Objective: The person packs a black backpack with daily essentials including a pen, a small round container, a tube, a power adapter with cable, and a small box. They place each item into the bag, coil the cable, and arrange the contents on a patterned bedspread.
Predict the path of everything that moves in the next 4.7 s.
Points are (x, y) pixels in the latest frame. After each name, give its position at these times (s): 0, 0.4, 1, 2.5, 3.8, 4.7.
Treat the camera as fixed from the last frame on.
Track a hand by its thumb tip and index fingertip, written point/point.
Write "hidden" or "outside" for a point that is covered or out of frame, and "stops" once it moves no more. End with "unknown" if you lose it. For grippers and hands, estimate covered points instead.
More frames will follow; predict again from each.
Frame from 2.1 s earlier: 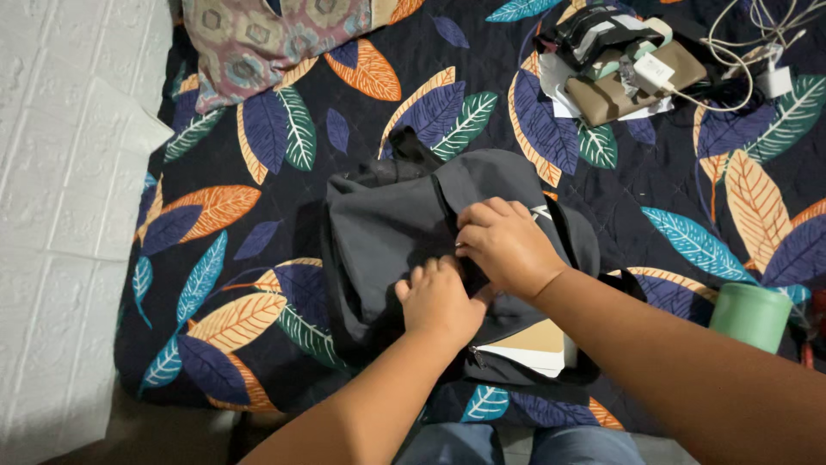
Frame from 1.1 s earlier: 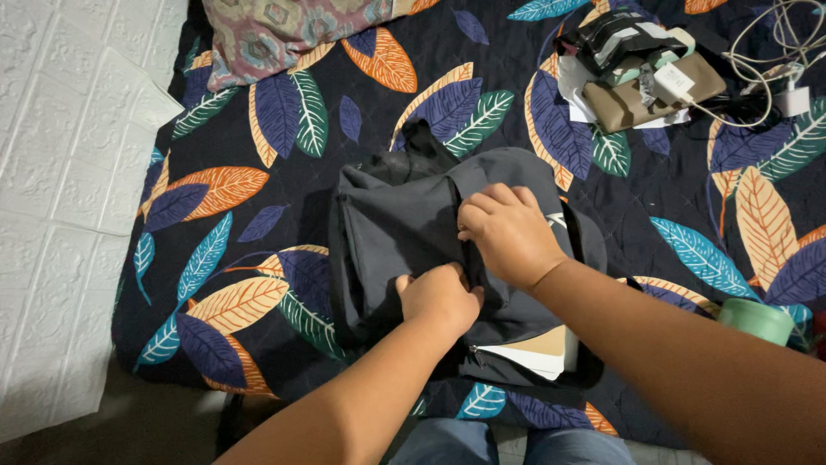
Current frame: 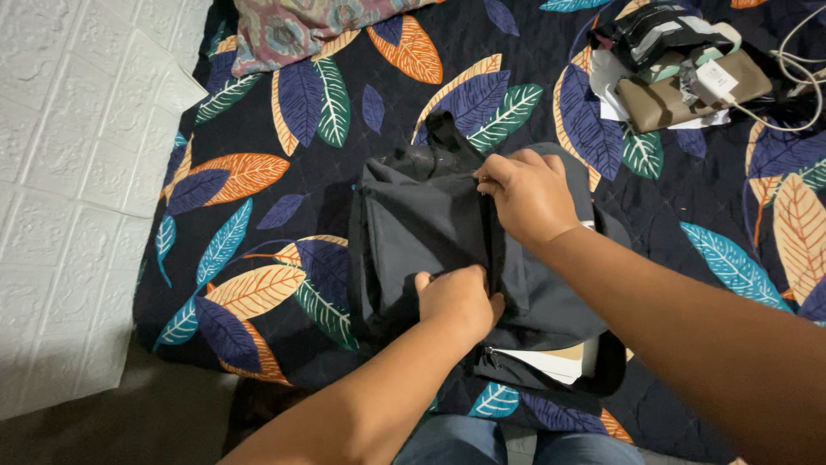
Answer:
black backpack: (483, 265) (482, 269) (483, 268) (485, 274) (498, 273) (504, 253)
left hand: (499, 302)/(479, 298) (501, 239)/(459, 228) (502, 236)/(484, 229) (483, 210)/(476, 208) (491, 206)/(486, 200) (631, 213)/(638, 184)
right hand: (482, 184)/(482, 180) (490, 218)/(490, 210) (490, 226)/(490, 218) (496, 217)/(509, 233) (503, 253)/(506, 255) (624, 259)/(622, 246)

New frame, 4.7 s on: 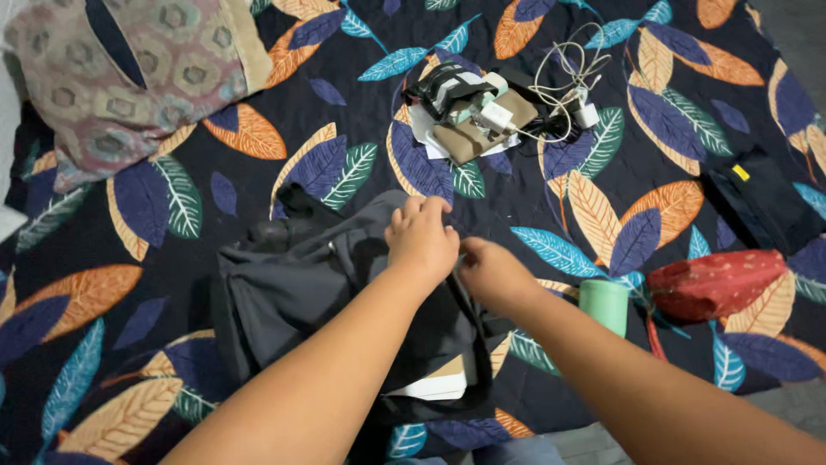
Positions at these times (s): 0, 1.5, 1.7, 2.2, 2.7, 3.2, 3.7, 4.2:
black backpack: (355, 304) (372, 280) stops
large white power adapter with cable: (496, 116) (462, 118) (470, 117) (492, 142) (524, 92) (498, 3) (499, 116) (521, 93)
left hand: (450, 232)/(446, 207) (469, 189)/(462, 166) (485, 176)/(470, 148) (486, 133)/(491, 150) outside/(534, 6) outside (528, 20)/(519, 59) outside
right hand: (462, 269)/(460, 258) (500, 162)/(489, 147) (499, 151)/(499, 152) (506, 99)/(503, 101) (555, 18)/(534, 32) (501, 137)/(485, 129) (553, 10)/outside (510, 86)/(485, 79)

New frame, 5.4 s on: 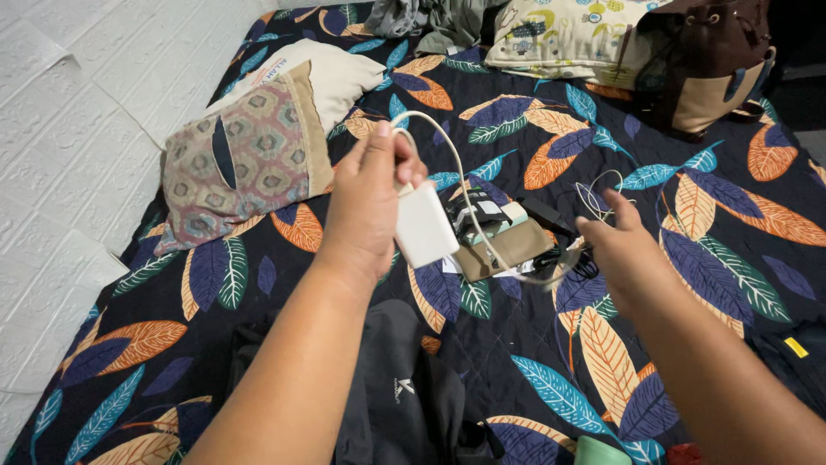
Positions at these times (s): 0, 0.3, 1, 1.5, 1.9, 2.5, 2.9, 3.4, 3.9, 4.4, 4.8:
large white power adapter with cable: (423, 225) (459, 253) (490, 228) (444, 218) (437, 241) (514, 279) (483, 205) (443, 231) (491, 274) (490, 244) (480, 230)
left hand: (380, 124)/(403, 157) (454, 143)/(470, 182) (439, 124)/(465, 148) (426, 143)/(448, 150) (434, 190)/(442, 204) (482, 180)/(499, 206) (450, 142)/(469, 143) (444, 187)/(450, 186) (504, 212)/(503, 230) (474, 152)/(495, 163) (477, 164)/(488, 179)
right hand: (580, 220)/(606, 192) (526, 181)/(534, 121) (516, 190)/(500, 188) (442, 320)/(430, 311) (495, 223)/(495, 221) (534, 185)/(514, 191) (474, 293)/(455, 301) (507, 222)/(500, 235) (534, 173)/(527, 174) (490, 262)/(479, 274) (458, 299)/(446, 319)

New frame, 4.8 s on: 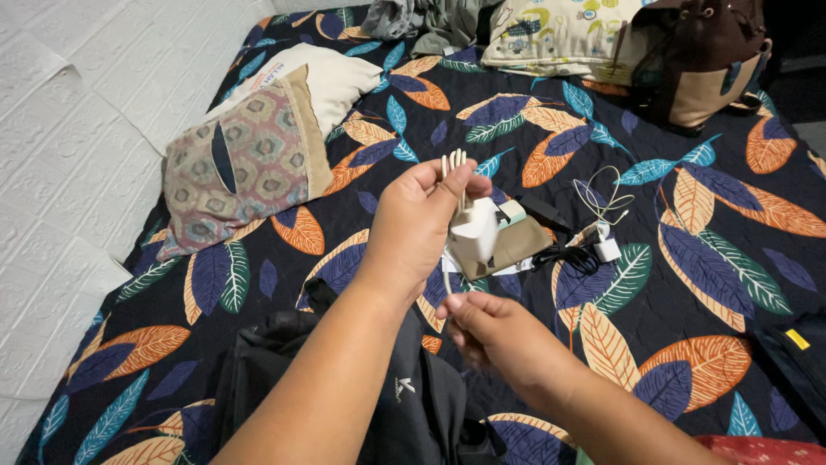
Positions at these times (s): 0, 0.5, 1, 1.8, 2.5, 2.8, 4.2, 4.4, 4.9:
large white power adapter with cable: (474, 231) (466, 256) (480, 273) (477, 283) (492, 224) (487, 234) (471, 258) (479, 244) (493, 269)
left hand: (468, 166)/(480, 181) (478, 216)/(478, 230) (493, 198)/(500, 220) (483, 202)/(486, 215) (504, 215)/(493, 205) (498, 204)/(489, 196) (477, 194)/(479, 193) (481, 199)/(473, 197) (464, 210)/(479, 218)
right hand: (453, 301)/(441, 321) (496, 233)/(499, 225) (526, 196)/(514, 172) (506, 235)/(512, 213) (507, 217)/(507, 205) (507, 212)/(498, 209) (513, 199)/(521, 188) (523, 197)/(534, 186) (522, 219)/(514, 223)

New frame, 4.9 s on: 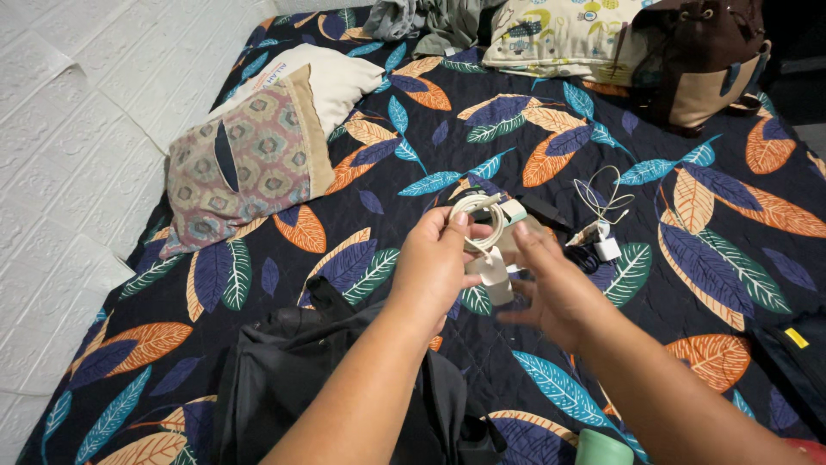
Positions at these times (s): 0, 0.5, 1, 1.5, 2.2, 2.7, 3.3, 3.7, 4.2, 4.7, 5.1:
black backpack: (348, 394) (348, 394) (348, 394) (348, 394) (348, 394) (319, 388) (347, 389) (362, 383) (358, 380) (365, 374) (367, 379)
large white power adapter with cable: (493, 273) (516, 264) (549, 238) (542, 264) (519, 302) (526, 335) (482, 347) (444, 339) (391, 337) (366, 329) (366, 333)
left hand: (464, 214)/(479, 221) (481, 218)/(504, 224) (495, 226)/(514, 237) (484, 267)/(479, 275) (473, 333)/(456, 315) (428, 410)/(436, 367) (361, 367)/(370, 358) (329, 352)/(329, 335) (283, 343)/(288, 339) (293, 342)/(300, 335) (298, 342)/(305, 334)
right hand: (522, 223)/(514, 226) (537, 224)/(507, 224) (581, 194)/(534, 208) (511, 248)/(535, 230) (493, 309)/(523, 270) (500, 341)/(530, 305) (466, 352)/(473, 340) (433, 339)/(445, 329) (387, 338)/(394, 333) (364, 336)/(367, 331) (356, 339)/(374, 328)

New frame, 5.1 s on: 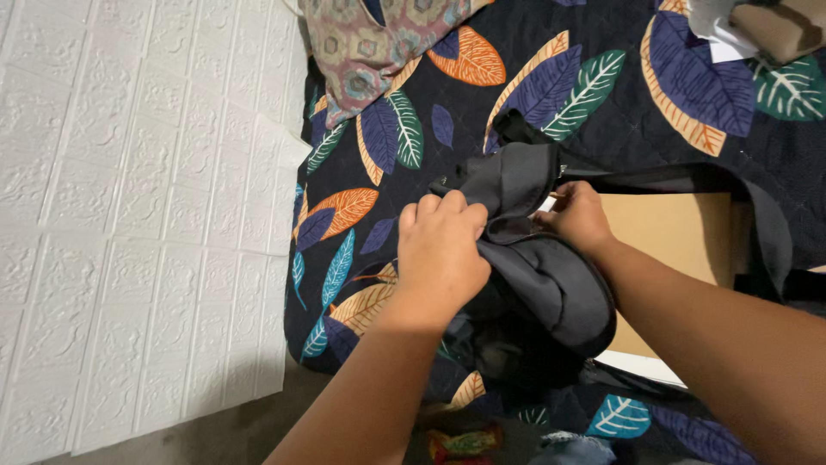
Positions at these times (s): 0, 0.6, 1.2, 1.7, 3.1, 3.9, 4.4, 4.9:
black backpack: (568, 278) (579, 271) (593, 273) (579, 258) stops
left hand: (470, 245)/(478, 234) (487, 239)/(494, 233) (656, 262)/(671, 257) outside outside outside outside outside
right hand: (536, 214)/(559, 196) (549, 221)/(536, 187) (725, 188)/(662, 216) outside outside outside unknown

